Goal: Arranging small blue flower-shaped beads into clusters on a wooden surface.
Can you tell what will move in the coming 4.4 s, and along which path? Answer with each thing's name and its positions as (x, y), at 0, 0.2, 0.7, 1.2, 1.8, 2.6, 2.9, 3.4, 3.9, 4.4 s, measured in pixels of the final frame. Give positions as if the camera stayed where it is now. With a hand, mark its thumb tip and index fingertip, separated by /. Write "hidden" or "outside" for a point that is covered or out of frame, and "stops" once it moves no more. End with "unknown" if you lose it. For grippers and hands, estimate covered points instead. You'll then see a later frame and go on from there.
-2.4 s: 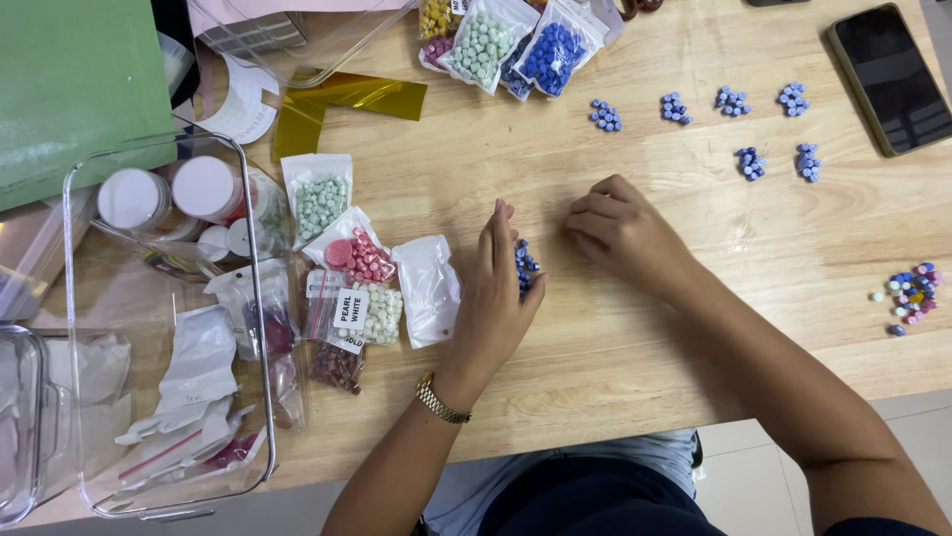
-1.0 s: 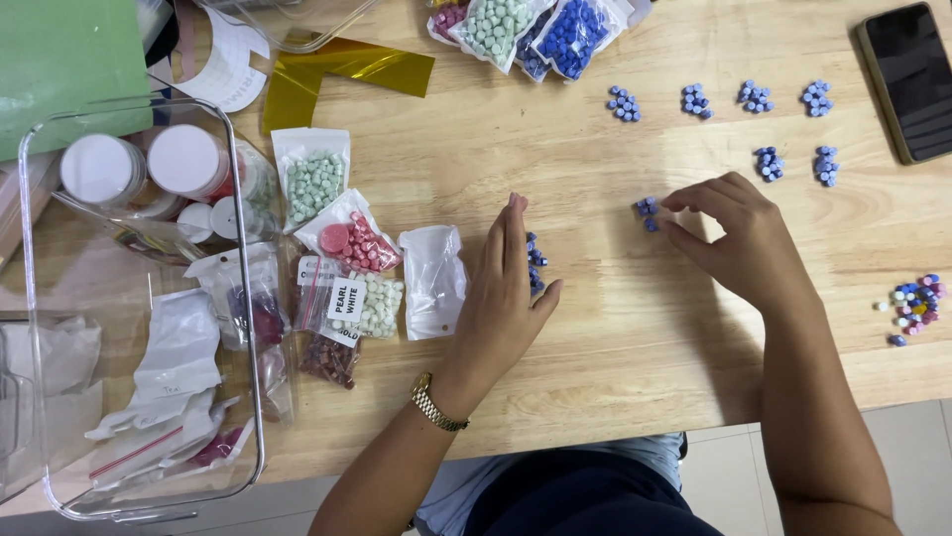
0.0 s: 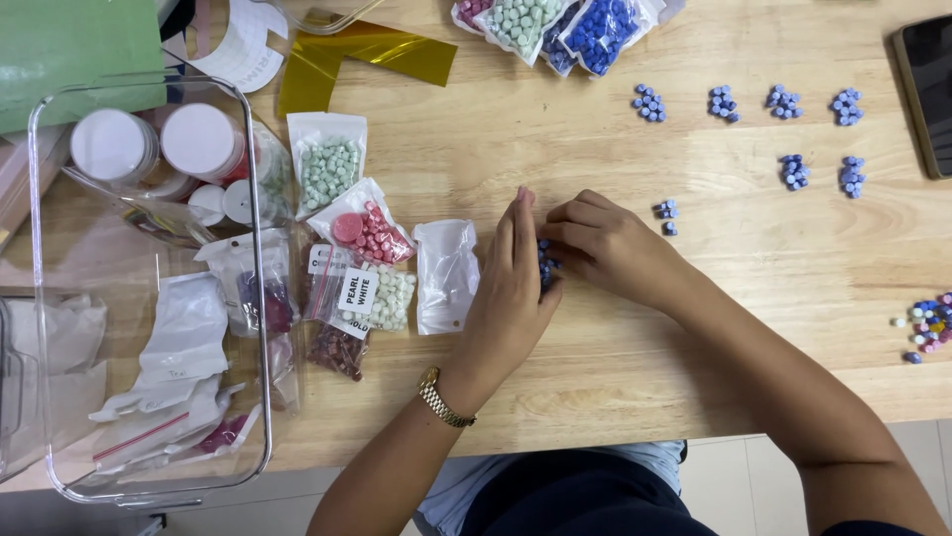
small blue bead cluster: (668, 216) (668, 216) (668, 216) (668, 216) (668, 216) (677, 226) (696, 203) (723, 168) stops
left hand: (557, 283)/(527, 189) (557, 280)/(527, 190) (559, 276)/(526, 188) (559, 275)/(525, 187) (555, 277)/(521, 184) (564, 281)/(529, 187) (564, 283)/(529, 189) (570, 283)/(528, 185) stops
right hand: (549, 248)/(538, 232) (554, 237)/(543, 226) (600, 238)/(591, 221) (619, 234)/(611, 213) (561, 236)/(553, 233) (650, 224)/(652, 201) (671, 189)/(679, 186) (708, 152)/(718, 154) (855, 187)/(847, 173) (749, 167)/(746, 167)

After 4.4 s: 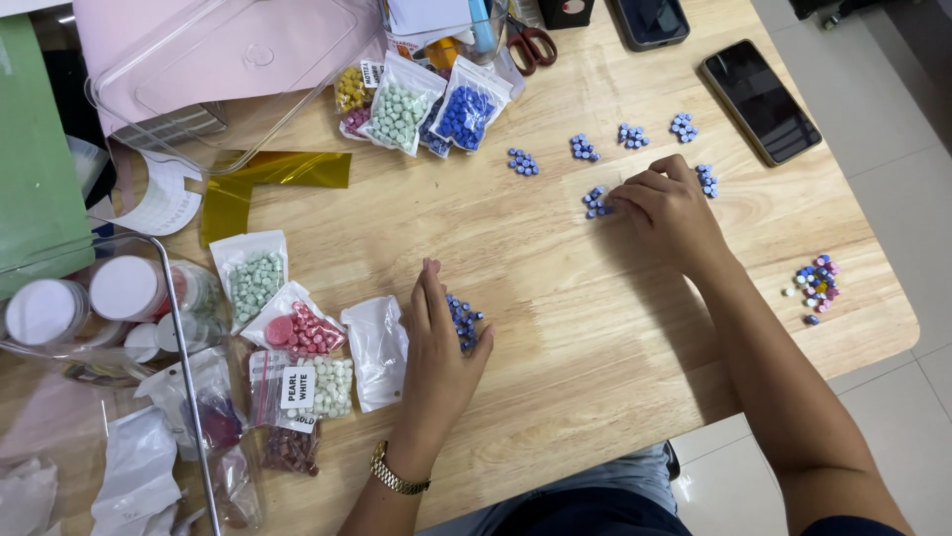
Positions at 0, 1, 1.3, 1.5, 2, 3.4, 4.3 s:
left hand: (488, 331)/(427, 258) (489, 329)/(425, 258) (490, 323)/(428, 258) (490, 324)/(430, 260) (493, 326)/(436, 260) (400, 340)/(354, 272) (403, 326)/(367, 266)
right hand: (617, 196)/(614, 196) (617, 202)/(616, 197) (676, 172)/(669, 158) (719, 188)/(723, 151) (719, 199)/(706, 161) (445, 351)/(427, 346) (451, 350)/(432, 333)

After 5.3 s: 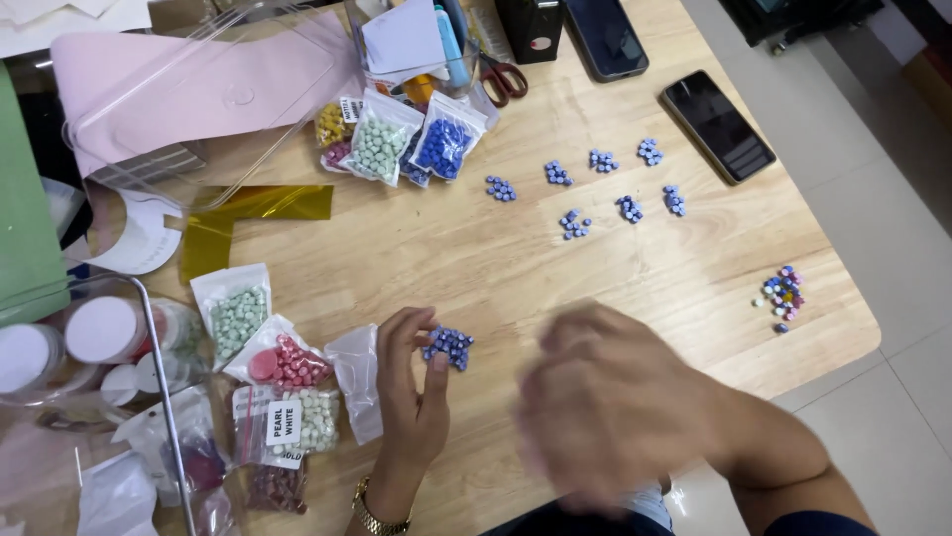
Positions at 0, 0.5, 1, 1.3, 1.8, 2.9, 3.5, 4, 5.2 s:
left hand: (441, 352)/(436, 312) (454, 347)/(441, 305) (365, 347)/(395, 297) (376, 346)/(402, 299) (373, 343)/(395, 297) (375, 340)/(394, 296) stops
right hand: (522, 465)/(525, 434) (674, 362)/(685, 332) (477, 348)/(457, 324) (456, 348)/(444, 333) (483, 313)/(475, 301) (471, 392)/(448, 324) (497, 379)/(475, 302) (467, 373)/(443, 310) (498, 393)/(471, 326)

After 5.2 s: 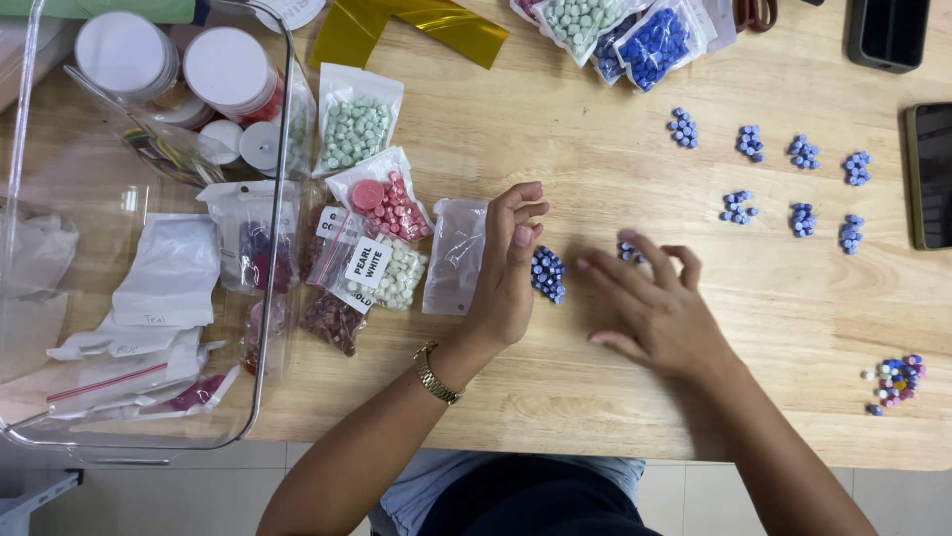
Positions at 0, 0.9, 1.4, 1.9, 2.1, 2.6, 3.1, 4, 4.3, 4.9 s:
small blue bead cluster: (631, 250) (631, 250) (631, 250) (629, 242) (624, 246) (627, 248) (624, 238) (664, 208) (678, 198) (678, 198)
left hand: (523, 230)/(538, 190) (526, 232)/(539, 192) (525, 232)/(539, 192) (526, 232)/(539, 192) (525, 231)/(540, 192) (524, 231)/(539, 192) (525, 228)/(541, 189) (519, 230)/(534, 189) (530, 232)/(544, 192) (546, 242)/(562, 199)
right hand: (584, 341)/(587, 263) (572, 355)/(568, 281) (574, 352)/(573, 278) (601, 326)/(610, 253) (585, 348)/(589, 278) (598, 336)/(602, 266) (607, 245)/(610, 221) (641, 194)/(652, 189) (564, 298)/(580, 258) (568, 297)/(585, 259)

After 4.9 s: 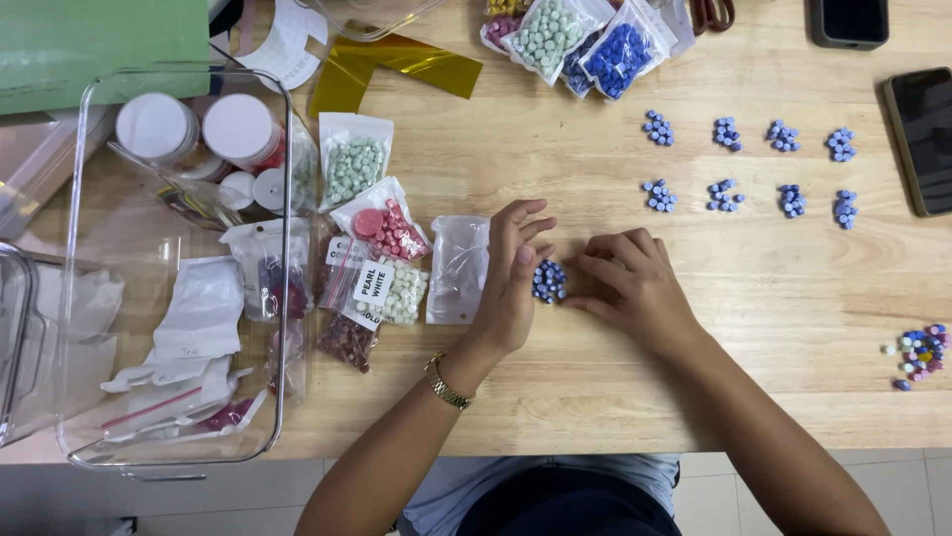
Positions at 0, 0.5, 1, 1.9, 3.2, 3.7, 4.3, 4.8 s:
left hand: (526, 245)/(542, 206) (515, 267)/(537, 205) (528, 265)/(565, 246) (522, 253)/(559, 238) (527, 245)/(556, 226) (528, 246)/(555, 227) (515, 242)/(534, 212) (506, 240)/(522, 206)
right hand: (565, 299)/(577, 262) (578, 296)/(586, 263) (571, 277)/(571, 259) (570, 274)/(563, 257) (558, 290)/(557, 269) (582, 272)/(585, 252) (558, 281)/(550, 261) (554, 260)/(548, 255)

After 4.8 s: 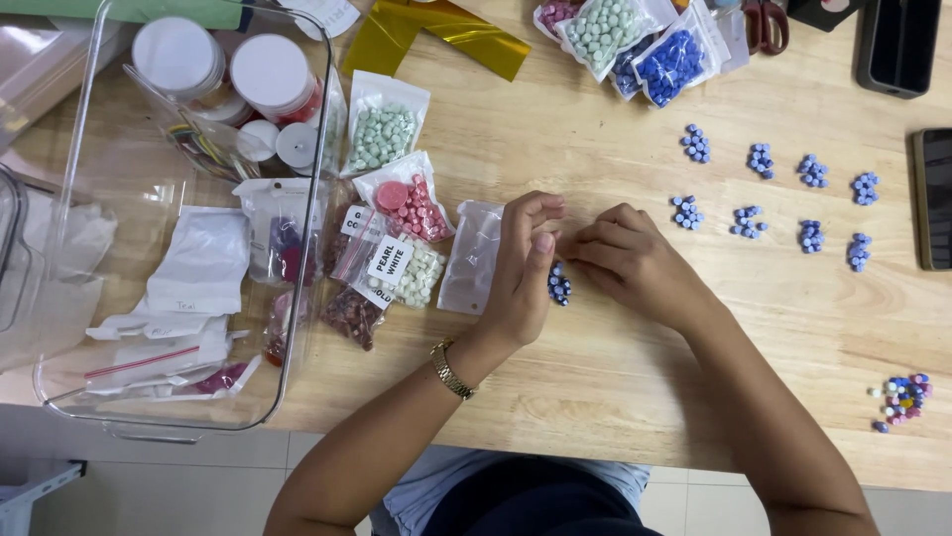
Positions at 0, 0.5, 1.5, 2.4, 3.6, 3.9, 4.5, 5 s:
small blue bead cluster: hidden hidden (616, 271) (714, 289) (859, 314) (867, 319) stops
left hand: (544, 235)/(560, 202) (549, 237)/(563, 207) (552, 238)/(568, 209) (553, 240)/(567, 213) (564, 250)/(569, 219) (562, 251)/(564, 216) (691, 402)/(706, 349) (740, 385)/(742, 377)
right hand: (576, 261)/(571, 255) (582, 292)/(581, 273) (597, 278)/(601, 257) (691, 273)/(698, 274) (865, 312)/(887, 308) (869, 388)/(934, 371) (770, 291)/(781, 257) (554, 334)/(537, 309)

